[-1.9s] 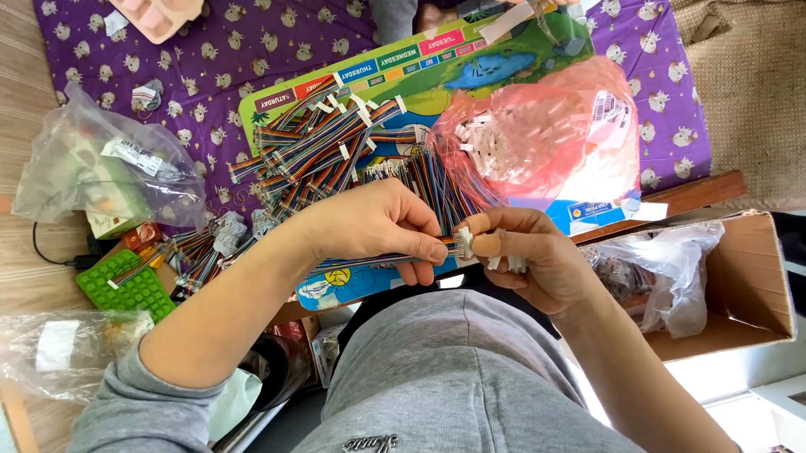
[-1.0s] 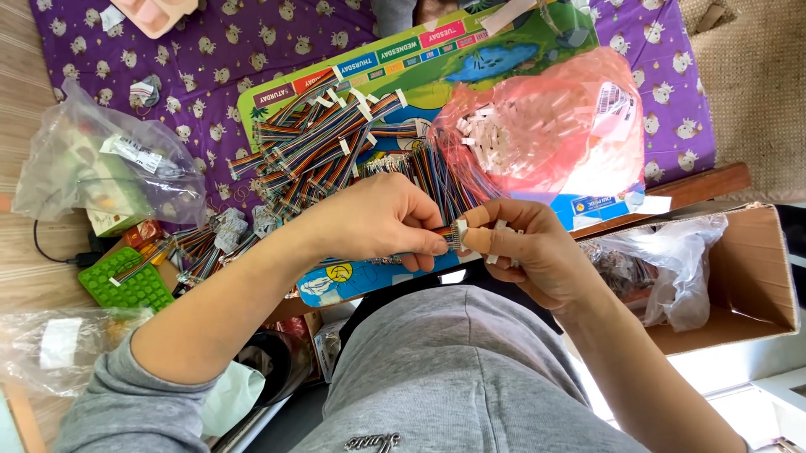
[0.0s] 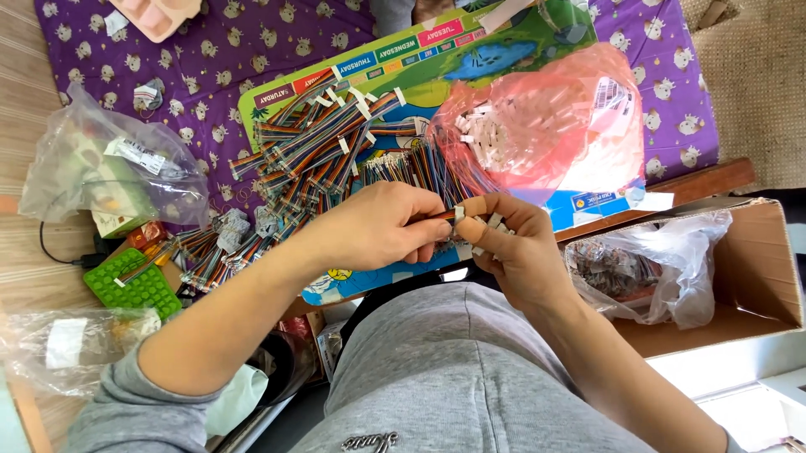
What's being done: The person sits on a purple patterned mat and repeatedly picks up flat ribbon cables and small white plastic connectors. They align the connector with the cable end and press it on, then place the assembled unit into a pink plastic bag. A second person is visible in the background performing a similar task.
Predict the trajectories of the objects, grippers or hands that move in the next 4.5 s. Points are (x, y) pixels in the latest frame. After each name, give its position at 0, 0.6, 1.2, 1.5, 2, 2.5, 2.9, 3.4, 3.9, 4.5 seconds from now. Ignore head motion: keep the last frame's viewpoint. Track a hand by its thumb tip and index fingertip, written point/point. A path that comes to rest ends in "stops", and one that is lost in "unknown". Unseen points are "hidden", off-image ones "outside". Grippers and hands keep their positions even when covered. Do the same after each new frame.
rainbow ribbon cable: (397, 233) (379, 205) (296, 95) stops
small white connector: (458, 219) (432, 196) (330, 105) stops
rainbow ribbon cable: hidden hidden hidden (431, 197) (434, 183) (432, 183) (447, 170) (430, 184) (438, 253) (432, 258)
handful of white connectors: (496, 229) (476, 225) (499, 239) (498, 248) (496, 263) (503, 266) hidden hidden hidden (515, 242)
left hand: (445, 227)/(444, 252) (428, 202)/(429, 216) (419, 249)/(418, 225) (426, 237)/(414, 233) (440, 215)/(458, 208) (461, 235)/(448, 230) (469, 215)/(475, 202) (434, 168)/(449, 171) (473, 216)/(466, 229) (468, 216)/(473, 221)
right hand: (460, 223)/(464, 216) (451, 204)/(450, 199) (474, 202)/(460, 203) (446, 229)/(441, 228) (468, 231)/(455, 244) (475, 236)/(468, 249) (467, 250)/(460, 253) (467, 255)/(462, 261) (475, 180)/(468, 184) (477, 180)/(469, 195)

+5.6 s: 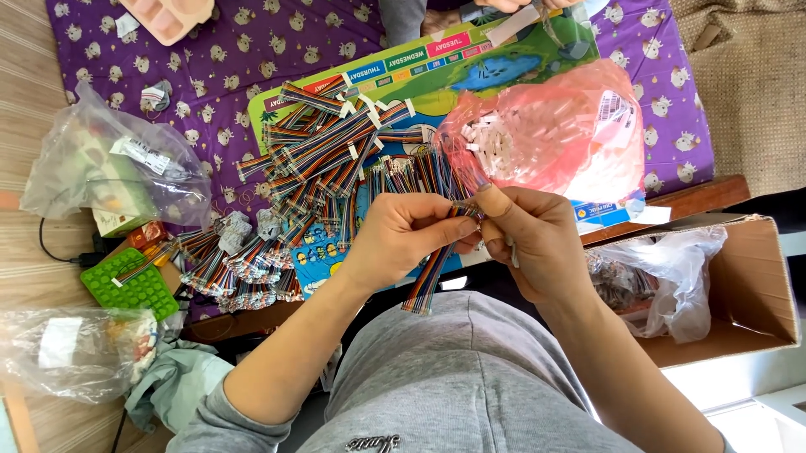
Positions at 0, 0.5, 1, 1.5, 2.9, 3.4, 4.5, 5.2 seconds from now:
rainbow ribbon cable: (435, 262) (431, 268) (437, 247) (435, 248) (409, 277) (403, 267) (387, 268) (385, 266)
small white connector: hidden hidden hidden hidden (459, 224) (457, 233) (464, 248) (460, 244)
handful of white connectors: (513, 254) (510, 254) (507, 254) (504, 255) (486, 248) (494, 264) (513, 267) (507, 244)
left hand: (468, 226)/(474, 223) (471, 229)/(475, 232) (469, 216)/(479, 224) (466, 219)/(477, 226) (458, 258)/(464, 261) (456, 253)/(460, 257) (449, 265)/(453, 274) (443, 261)/(451, 272)
right hand: (485, 189)/(476, 212) (460, 196)/(451, 208) (478, 187)/(467, 202) (480, 191)/(468, 203) (470, 206)/(453, 206) (464, 240)/(451, 233) (475, 254)/(468, 245) (468, 252)/(466, 240)

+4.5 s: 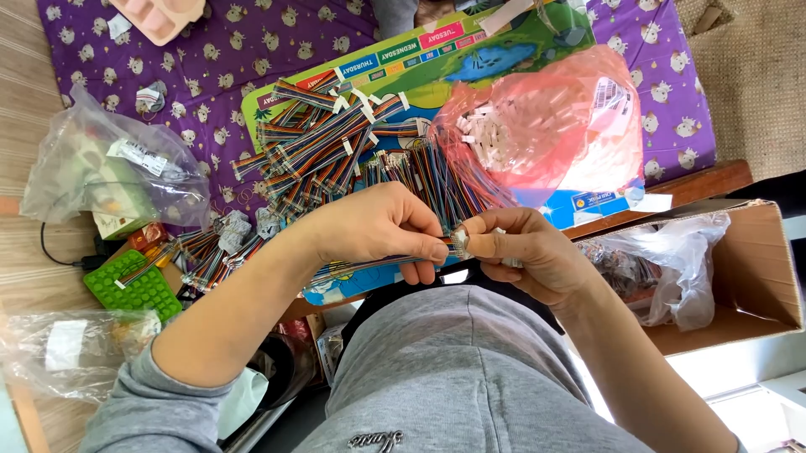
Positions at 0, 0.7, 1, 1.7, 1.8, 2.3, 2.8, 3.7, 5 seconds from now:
rainbow ribbon cable: (382, 262) (380, 260) (379, 262) (379, 266) (378, 266) (379, 267) (382, 262) (394, 252) (388, 256)
handful of white connectors: (509, 258) (503, 234) (500, 232) (490, 234) (488, 234) (491, 238) (493, 239) (487, 231) (482, 236)
left hand: (443, 258)/(448, 266) (438, 254)/(446, 265) (441, 254)/(447, 262) (437, 259)/(442, 272) (439, 263)/(441, 275) (436, 257)/(444, 270) (439, 255)/(443, 271) (443, 243)/(433, 264) (440, 244)/(419, 260)
right hand: (471, 245)/(464, 237) (464, 244)/(461, 232) (461, 238)/(460, 233) (458, 250)/(458, 244) (457, 251)/(456, 246) (460, 254)/(460, 247) (454, 246)/(456, 241) stops

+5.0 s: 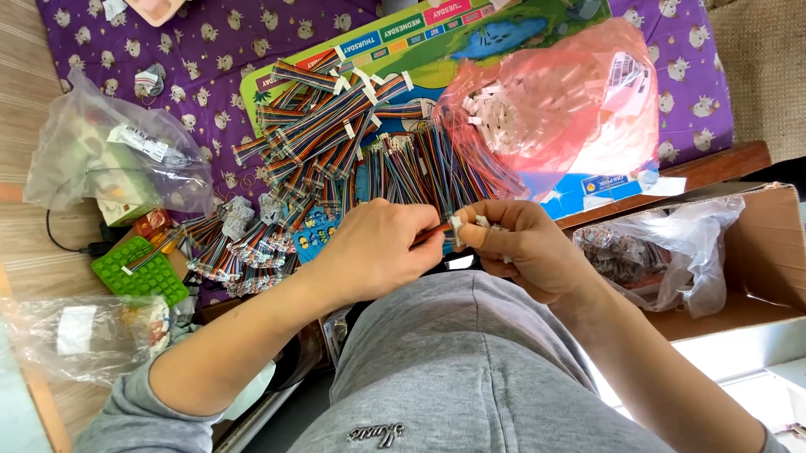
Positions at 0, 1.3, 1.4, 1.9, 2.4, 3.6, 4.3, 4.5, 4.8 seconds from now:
rainbow ribbon cable: (390, 245) (380, 232) (380, 232) (379, 226) (377, 218) (375, 204) (374, 209) stops
small white connector: (456, 232) (465, 213) (465, 213) (466, 211) (465, 211) (467, 209) (478, 211) (482, 212) (482, 216)
handful of white connectors: (487, 224) (495, 208) (495, 208) (499, 211) (500, 236) (503, 238) (514, 241) (519, 243) (520, 247)
left hand: (443, 232)/(422, 249) (440, 215)/(422, 221) (437, 210)/(422, 221) (442, 214)/(429, 224) (449, 209)/(431, 221) (456, 211)/(436, 219) (466, 220)/(449, 221) (465, 232)/(456, 229) (467, 239)/(460, 228)
right hand: (460, 233)/(454, 231) (468, 217)/(462, 212) (466, 217)/(458, 212) (468, 214)/(461, 207) (468, 216)/(463, 209) (471, 214)/(466, 206) (486, 216)/(478, 201) (491, 218)/(483, 205) (493, 221)/(483, 205)

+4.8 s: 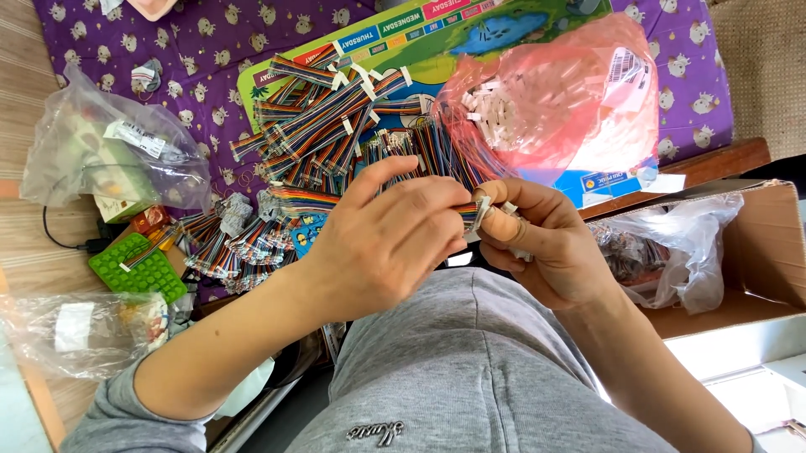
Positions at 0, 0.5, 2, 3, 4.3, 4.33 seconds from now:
rainbow ribbon cable: (374, 206) (394, 218) (384, 228) (400, 225) (410, 245) (410, 244)
small white connector: (480, 213) (471, 212) (458, 213) (475, 212) hidden hidden
handful of white connectors: (518, 244) (514, 217) (497, 219) (503, 227) (518, 232) (518, 232)
left hand: (464, 236)/(458, 225) (452, 229)/(443, 235) (447, 217)/(441, 231) (444, 199)/(451, 202) (447, 224)/(452, 246) (446, 223)/(453, 246)
right hand: (491, 218)/(481, 202) (479, 216)/(471, 204) (465, 217)/(461, 213) (478, 212)/(467, 197) (476, 225)/(479, 219) (477, 225)/(479, 218)

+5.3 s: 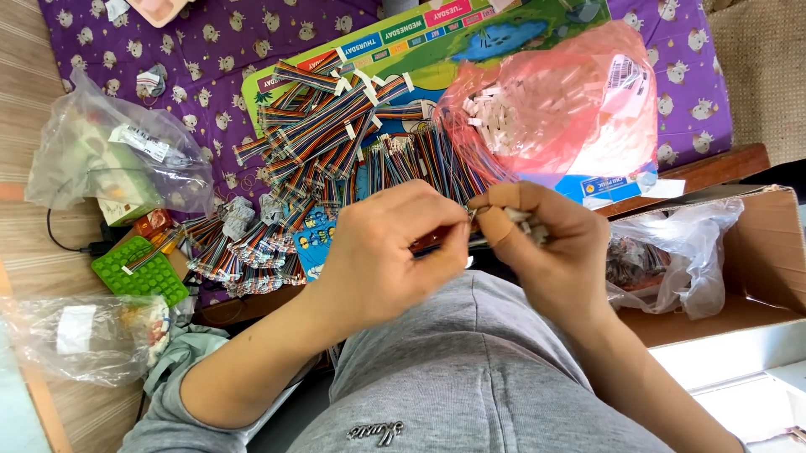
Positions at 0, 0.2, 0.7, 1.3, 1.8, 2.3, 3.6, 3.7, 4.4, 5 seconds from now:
rainbow ribbon cable: (422, 242) (427, 257) (416, 267) (428, 252) (424, 252) (428, 253) hidden hidden hidden hidden
handful of white connectors: (526, 226) (520, 216) (521, 209) hidden hidden hidden hidden hidden hidden hidden
rainbow ribbon cable: hidden hidden hidden hidden hidden hidden hidden (443, 198) (432, 184) (449, 205)
left hand: (465, 219)/(466, 236) (466, 225)/(469, 212) (465, 220)/(469, 217) (466, 235)/(470, 238) (465, 231)/(462, 231) (468, 231)/(466, 233) (448, 208)/(434, 205) (435, 211)/(425, 214) (450, 233)/(463, 235) (432, 131)/(449, 130)
right hand: (487, 208)/(487, 202) (496, 195)/(483, 192) (492, 195)/(483, 195) (490, 195)/(484, 197) (487, 200)/(480, 205) (485, 196)/(481, 207) (480, 195)/(480, 199) (477, 210)/(479, 230) (450, 239)/(460, 258) (473, 269)/(490, 288)

